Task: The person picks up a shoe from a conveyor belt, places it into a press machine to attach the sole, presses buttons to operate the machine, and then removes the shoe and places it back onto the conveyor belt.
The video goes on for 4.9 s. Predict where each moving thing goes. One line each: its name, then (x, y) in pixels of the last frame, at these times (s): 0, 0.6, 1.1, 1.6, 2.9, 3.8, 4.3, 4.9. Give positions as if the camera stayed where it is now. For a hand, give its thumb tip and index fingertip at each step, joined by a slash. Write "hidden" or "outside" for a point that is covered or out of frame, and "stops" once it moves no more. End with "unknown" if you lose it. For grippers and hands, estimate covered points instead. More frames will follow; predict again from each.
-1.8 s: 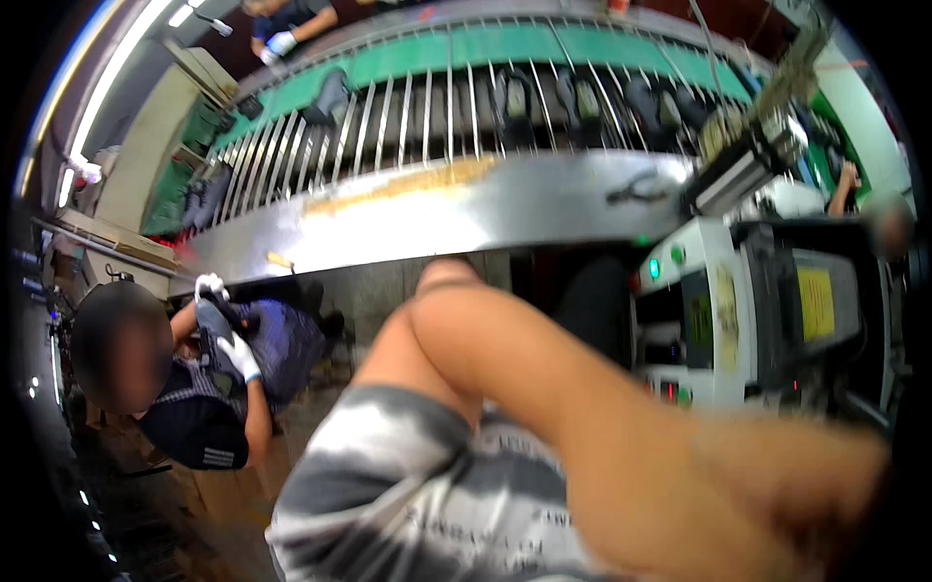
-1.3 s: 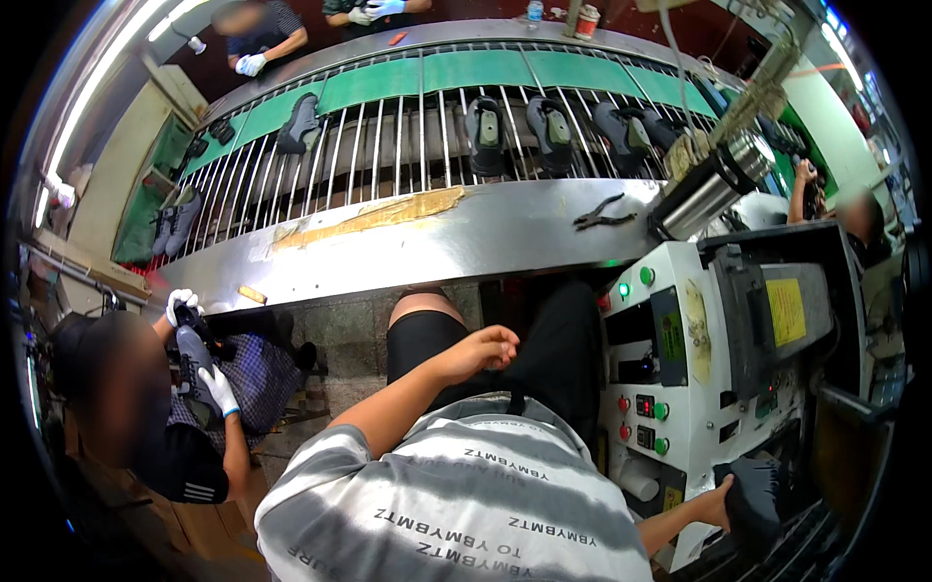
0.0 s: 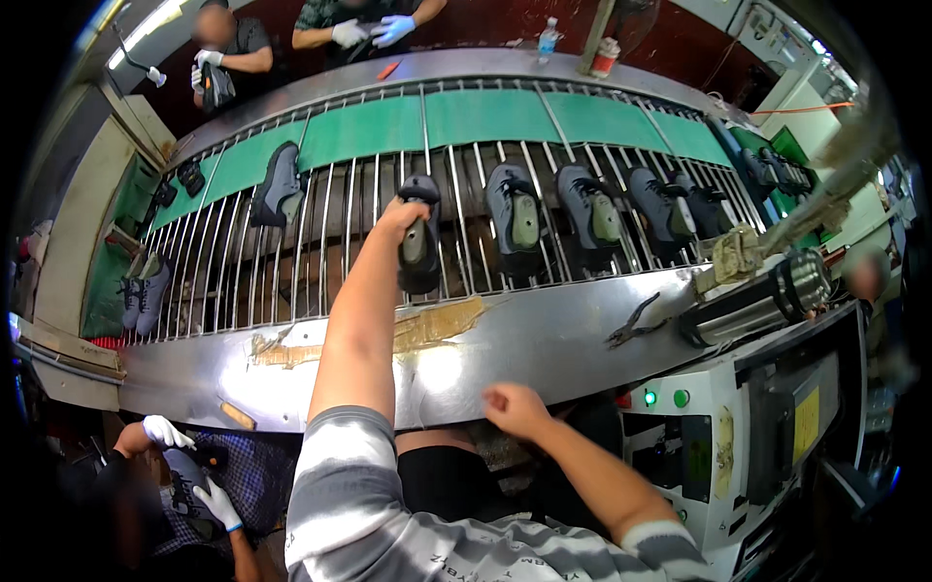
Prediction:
grey shoe on a green last: (278, 185) (278, 185) (278, 185) (287, 195) (710, 562) (766, 539) stops
left hand: (426, 216)/(423, 201) (387, 221)/(369, 208) (259, 200)/(248, 196) (271, 198)/(269, 199) (540, 472)/(543, 471) (518, 447)/(520, 450) (511, 447)/(511, 447) (564, 448)/(566, 451)
right hand: (486, 410)/(486, 395) (392, 332)/(401, 331) (389, 335)/(394, 333) (386, 336)/(393, 334) outside/(705, 560) (780, 528)/(791, 538) (780, 526)/(792, 533) (776, 537)/(779, 543)

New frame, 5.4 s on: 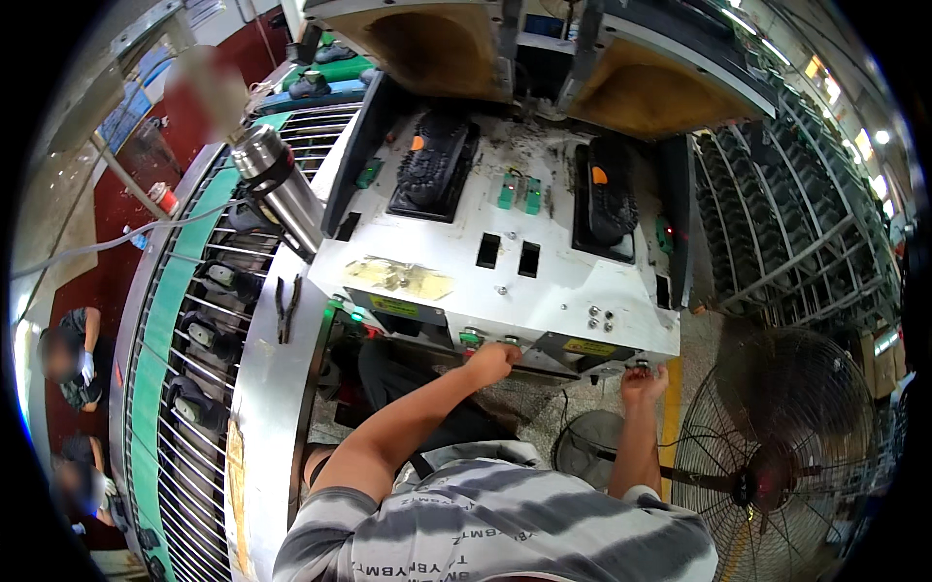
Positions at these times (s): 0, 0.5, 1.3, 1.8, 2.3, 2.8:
grey shoe on a green last: (433, 163) (433, 163) (452, 171) (222, 427) (176, 462) (185, 461)
left hand: (515, 358)/(515, 357) (280, 419)/(284, 423) (278, 446)/(283, 450) (238, 475)/(241, 436) (177, 469)/(174, 471) (217, 474)/(209, 483)
right hand: (659, 363)/(650, 372) (405, 273)/(410, 246) (430, 192)/(482, 176) (247, 433)/(241, 408) (190, 581)/(179, 580) (159, 566)/(171, 566)

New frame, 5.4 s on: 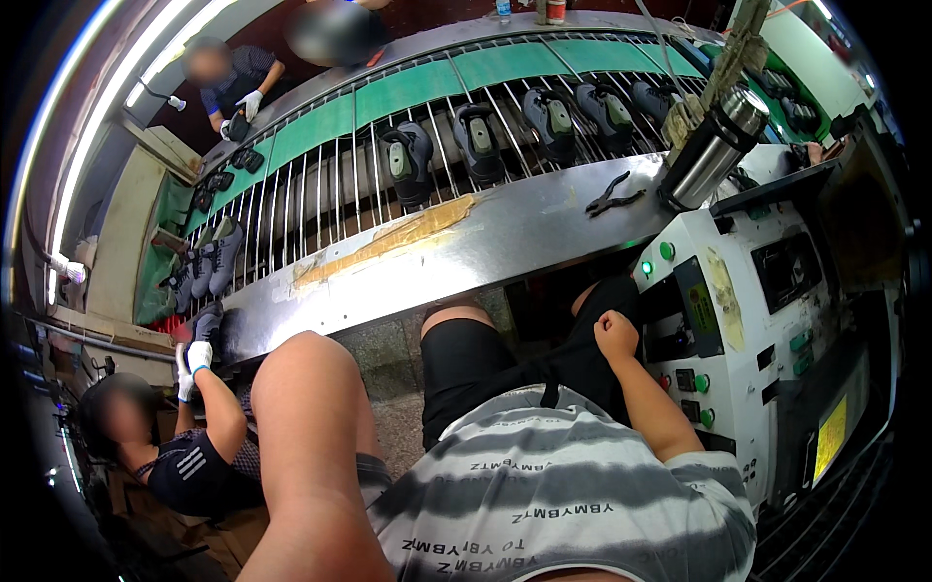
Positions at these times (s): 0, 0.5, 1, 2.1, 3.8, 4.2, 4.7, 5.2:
grey shoe on a green last: hidden hidden (271, 171) (271, 171) (413, 290) (560, 321) (603, 362) (796, 286)
right hand: (601, 323)/(605, 324) (601, 323)/(604, 326) (604, 326)/(606, 328) (585, 306)/(586, 309) (459, 241)/(441, 245) (649, 295)/(617, 277) (634, 364)/(601, 351) (812, 280)/(822, 289)

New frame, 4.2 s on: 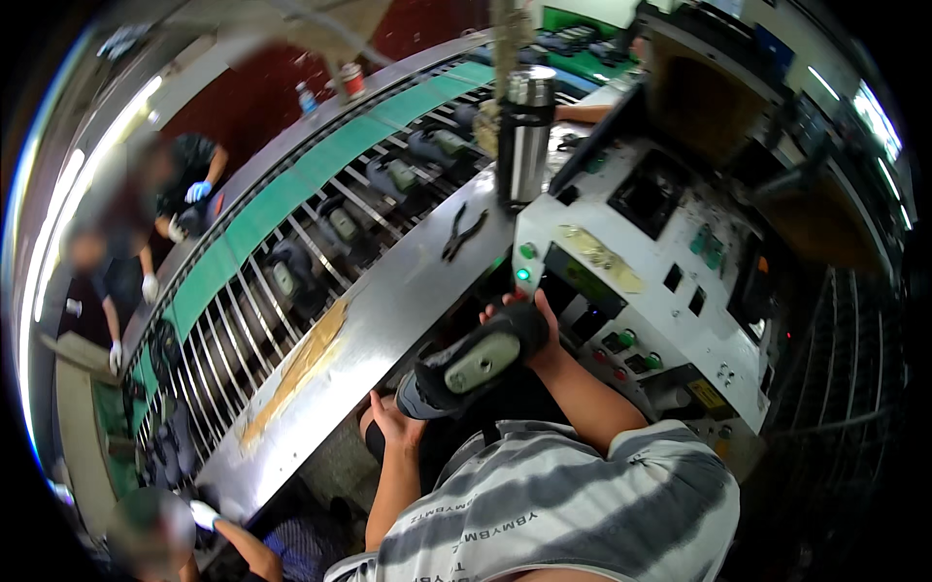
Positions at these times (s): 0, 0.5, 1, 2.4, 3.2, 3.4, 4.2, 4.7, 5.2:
grey shoe on a green last: (754, 291) (754, 291) (754, 291) (752, 292) (775, 314) (701, 280) (265, 371) (262, 317) (262, 319)
grey shoe on a green last: (473, 361) (537, 370) (673, 199) (643, 192) stops
left hand: (381, 385)/(416, 368) (466, 284)/(479, 292) (388, 335)/(393, 341) (399, 328)/(402, 328) (359, 387)/(361, 384) (408, 385)/(404, 368) (258, 406)/(254, 389) (259, 327)/(243, 323) (262, 351)/(247, 352)
right hand: (540, 295)/(503, 297) (562, 357)/(526, 364) (684, 187)/(700, 187) (757, 266)/(778, 276) (732, 325)/(753, 331) (663, 306)/(674, 293) (457, 333)/(467, 293) (452, 332)/(462, 289) (452, 332)/(462, 288)

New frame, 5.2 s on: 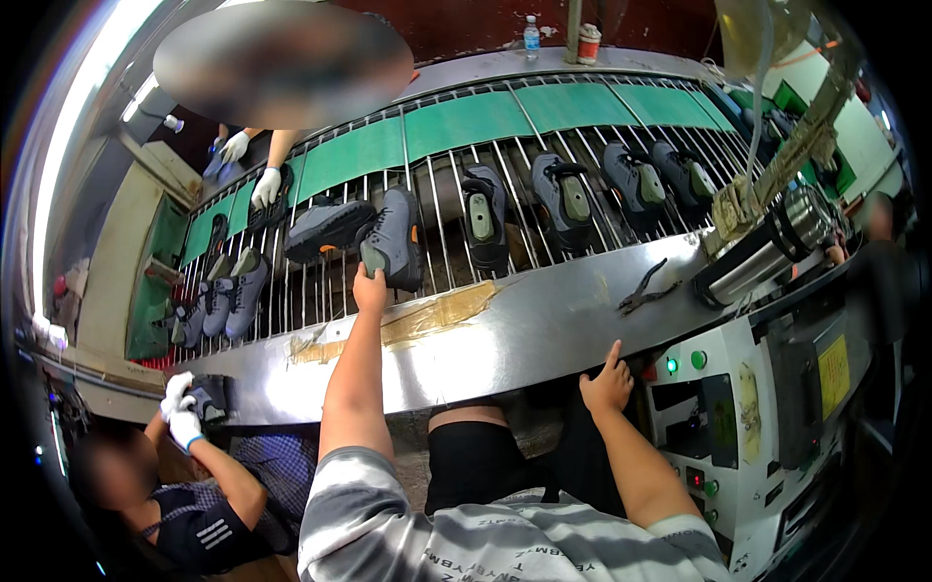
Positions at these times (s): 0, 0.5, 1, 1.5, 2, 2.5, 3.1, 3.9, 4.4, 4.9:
grey shoe on a green last: (328, 228) (328, 228) (330, 229) (294, 212) (413, 416) (648, 497) (829, 525) (823, 510) (827, 515) (827, 515)
left hand: (376, 272)/(358, 262) (346, 277)/(327, 253) (350, 230)/(357, 205) (308, 225)/(268, 193) (326, 409)/(374, 345) (629, 428)/(640, 417) (630, 457)/(632, 454) (638, 456)/(639, 454) (651, 490)/(648, 485) (696, 535)/(690, 535)
right hand: (585, 375)/(621, 341) (483, 346)/(483, 323) (452, 345)/(453, 319) (448, 347)/(450, 320) (470, 386)/(445, 386) (668, 521)/(630, 508) (823, 530)/(835, 532) (824, 498)/(835, 500) outside outside

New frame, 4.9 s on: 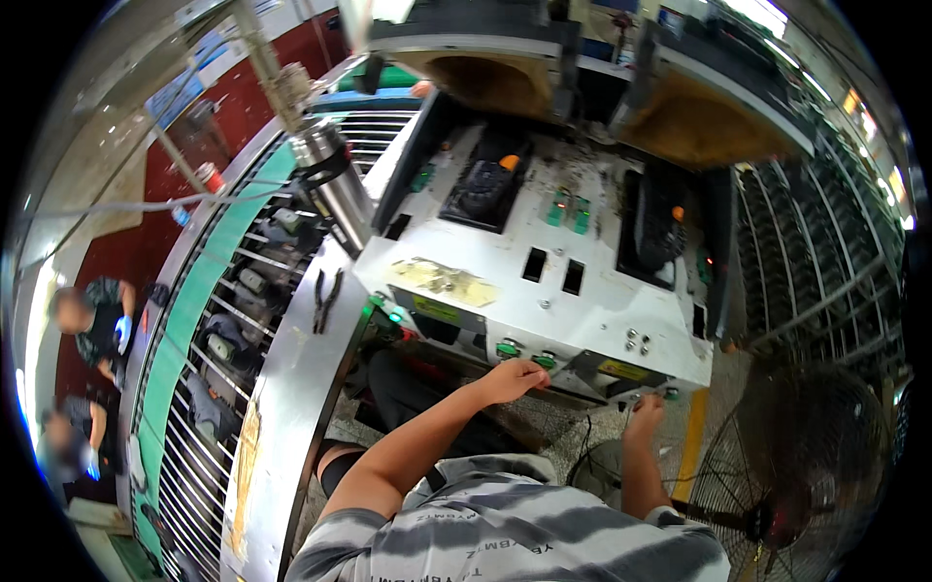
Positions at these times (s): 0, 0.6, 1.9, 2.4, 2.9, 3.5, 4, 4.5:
grey shoe on a green last: (489, 178) (490, 179) (512, 162) (499, 163) (522, 181) (269, 413) (233, 497) (211, 454)
left hand: (540, 377)/(544, 381) outside outside outside outside (262, 499)/(267, 449) (239, 519)/(236, 514) (204, 453)/(196, 444)
right hand: (640, 394)/(640, 401) (474, 157)/(499, 138) (492, 143)/(531, 141) (477, 146)/(521, 139) (498, 185)/(550, 180) (301, 405)/(298, 386) (345, 400)/(345, 387) (388, 387)/(382, 378)

